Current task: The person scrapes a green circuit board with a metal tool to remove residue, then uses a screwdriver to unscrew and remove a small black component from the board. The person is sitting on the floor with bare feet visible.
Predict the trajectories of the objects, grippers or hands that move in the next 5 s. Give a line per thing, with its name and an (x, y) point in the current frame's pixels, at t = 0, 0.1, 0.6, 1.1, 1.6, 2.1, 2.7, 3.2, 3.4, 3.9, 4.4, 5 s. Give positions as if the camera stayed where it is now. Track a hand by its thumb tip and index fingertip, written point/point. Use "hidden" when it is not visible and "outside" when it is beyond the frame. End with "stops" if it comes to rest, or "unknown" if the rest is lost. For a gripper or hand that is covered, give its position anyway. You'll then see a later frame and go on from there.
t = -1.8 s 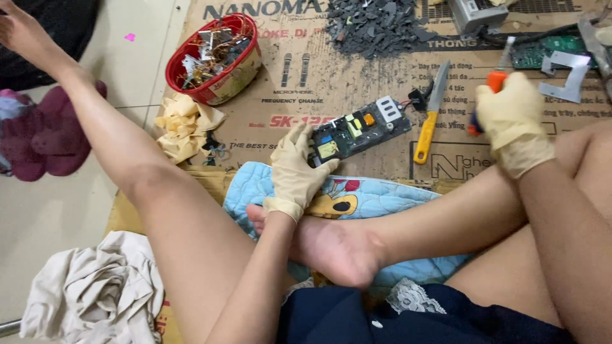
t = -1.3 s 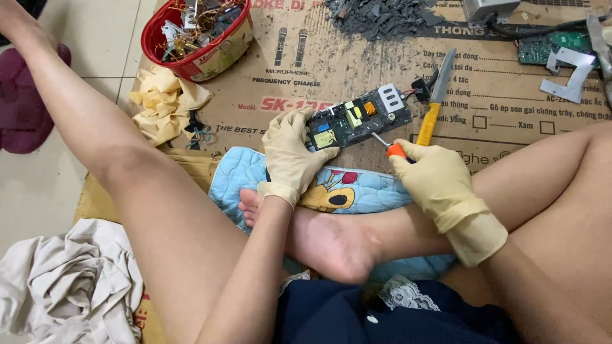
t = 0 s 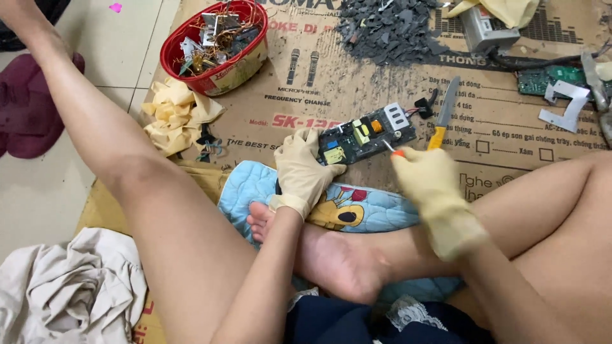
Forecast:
orange and blue screwdriver: (400, 154) (399, 153) (402, 150) (411, 158) (396, 155) (396, 153) (396, 149) (392, 149) (404, 143) (391, 144) (383, 139) (389, 146)
right hand: (389, 157)/(395, 149) (393, 157)/(401, 149) (397, 154)/(402, 144) (407, 160)/(411, 152) (389, 154)/(396, 151) (392, 154)/(394, 150) (391, 151)/(393, 151) (387, 151)/(395, 149) (402, 144)/(405, 142) (382, 147)/(388, 145) (387, 142)/(390, 144) (386, 149)/(391, 141)

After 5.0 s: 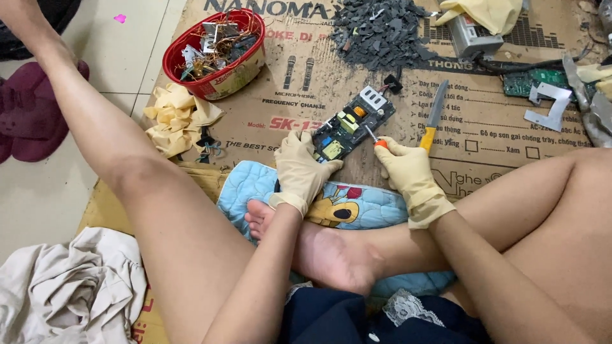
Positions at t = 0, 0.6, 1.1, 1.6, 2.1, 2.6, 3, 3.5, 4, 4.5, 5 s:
long dark circuit board with components: (350, 126) (360, 119) (366, 115) (367, 117) (356, 126) (354, 130) stops
orange and blue screwdriver: (382, 145) (379, 146) (381, 147) (380, 146) (379, 144) (381, 143) (400, 144) (388, 146) (385, 142) (378, 133) (387, 139)
left hand: (341, 166)/(313, 137) (372, 130)/(360, 120) (369, 123)/(361, 122) (367, 117)/(357, 116) (351, 102)/(347, 114) (358, 63)/(360, 67) (360, 143)/(325, 129) (355, 157)/(324, 128) (354, 155)/(324, 127) (350, 155)/(324, 125) (351, 155)/(321, 122)
right hand: (378, 148)/(384, 141) (376, 149)/(379, 141) (377, 150)/(382, 144) (376, 150)/(380, 143) (375, 148)/(381, 141) (380, 145)/(381, 137) (392, 147)/(396, 137) (387, 149)/(390, 139) (380, 143)/(384, 139) (372, 137)/(377, 136) (383, 142)/(387, 136)

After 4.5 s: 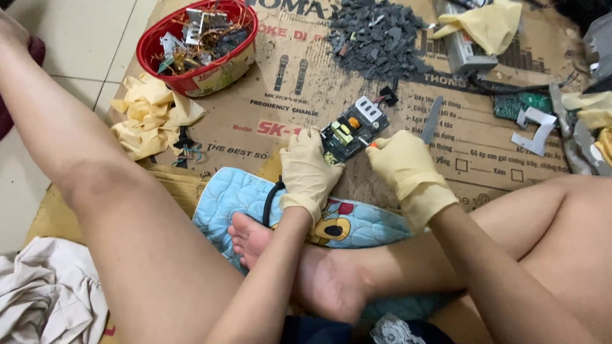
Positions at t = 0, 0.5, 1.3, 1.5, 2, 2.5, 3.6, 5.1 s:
orange and blue screwdriver: (374, 146) (382, 152) (375, 140) (373, 141) (375, 152) (390, 163) (357, 186) (346, 184)
left hand: (342, 166)/(316, 132) (343, 165)/(313, 128) (339, 165)/(314, 132) (342, 166)/(314, 130) (343, 163)/(312, 129) (350, 160)/(327, 134) (300, 175)/(286, 172) (299, 147)/(297, 153)
right hand: (368, 150)/(372, 148) (379, 156)/(382, 149) (369, 148)/(371, 147) (367, 150)/(366, 150) (370, 157)/(373, 146) (385, 169)/(388, 158) (352, 198)/(363, 188) (364, 199)/(361, 188)

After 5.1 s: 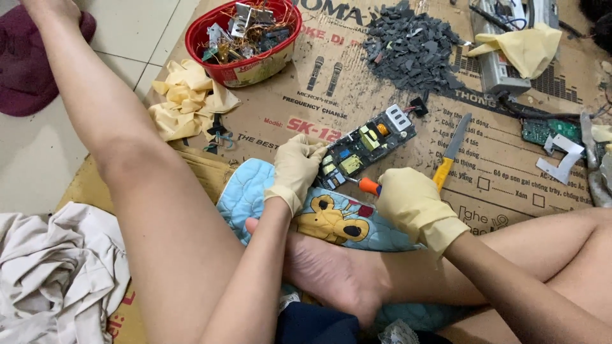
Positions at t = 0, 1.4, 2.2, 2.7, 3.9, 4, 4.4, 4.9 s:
long dark circuit board with components: (364, 146) (360, 143) (355, 134) (356, 137) (356, 135) (357, 135) (357, 139) (359, 141)
orange and blue screwdriver: (369, 186) (372, 188) (377, 177) (388, 180) (381, 174) (383, 172) (375, 179) (378, 191)
right hand: (385, 203)/(383, 192) (377, 202)/(386, 203) (379, 193)/(398, 198) (383, 189)/(407, 188) (373, 182)/(402, 181) (374, 181)/(399, 177) (374, 182)/(387, 193) (366, 191)/(386, 195)

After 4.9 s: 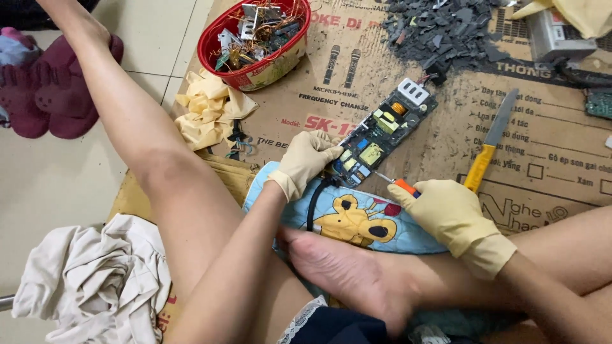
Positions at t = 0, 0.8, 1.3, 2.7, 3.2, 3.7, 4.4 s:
long dark circuit board with components: (382, 134) (384, 131) (381, 125) (413, 141) (402, 140) (383, 133) (389, 139)
orange and blue screwdriver: (404, 187) (399, 186) (418, 165) (472, 164) (471, 162) (458, 152) (460, 157)
left hand: (344, 150)/(340, 152) (349, 139)/(344, 143) (344, 129)/(331, 136) (396, 145)/(363, 154) (394, 131)/(373, 154) (387, 125)/(366, 145) (377, 113)/(355, 135)
right hand: (390, 189)/(414, 191) (390, 195)/(412, 196) (405, 171)/(411, 181) (430, 161)/(439, 172) (439, 154)/(438, 169) (442, 147)/(428, 158) (446, 150)/(426, 160)

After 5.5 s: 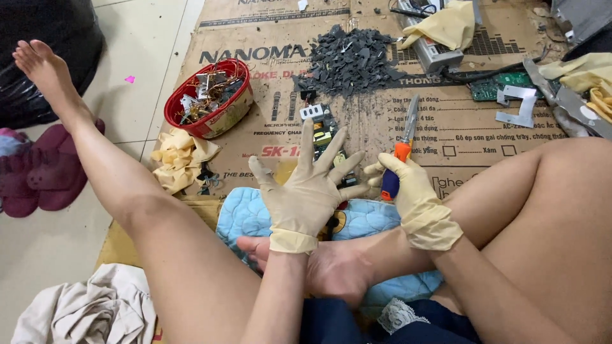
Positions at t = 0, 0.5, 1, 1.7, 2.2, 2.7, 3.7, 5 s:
orange and blue screwdriver: (402, 153) (398, 155) (394, 158) (356, 180) (352, 186) (350, 175) (349, 162) (428, 104)
left hand: (251, 160)/(311, 123) (249, 177)/(317, 129) (264, 160)/(319, 133) (261, 200)/(309, 103) (269, 215)/(331, 105) (296, 114)/(322, 115) (278, 104)/(290, 117) (423, 187)/(395, 198)
right hand: (381, 153)/(372, 164) (378, 154)/(377, 171) (371, 157)/(371, 173) (328, 192)/(331, 187) (324, 194)/(330, 197) (319, 189)/(331, 171) (329, 168)/(334, 177) (412, 80)/(406, 70)

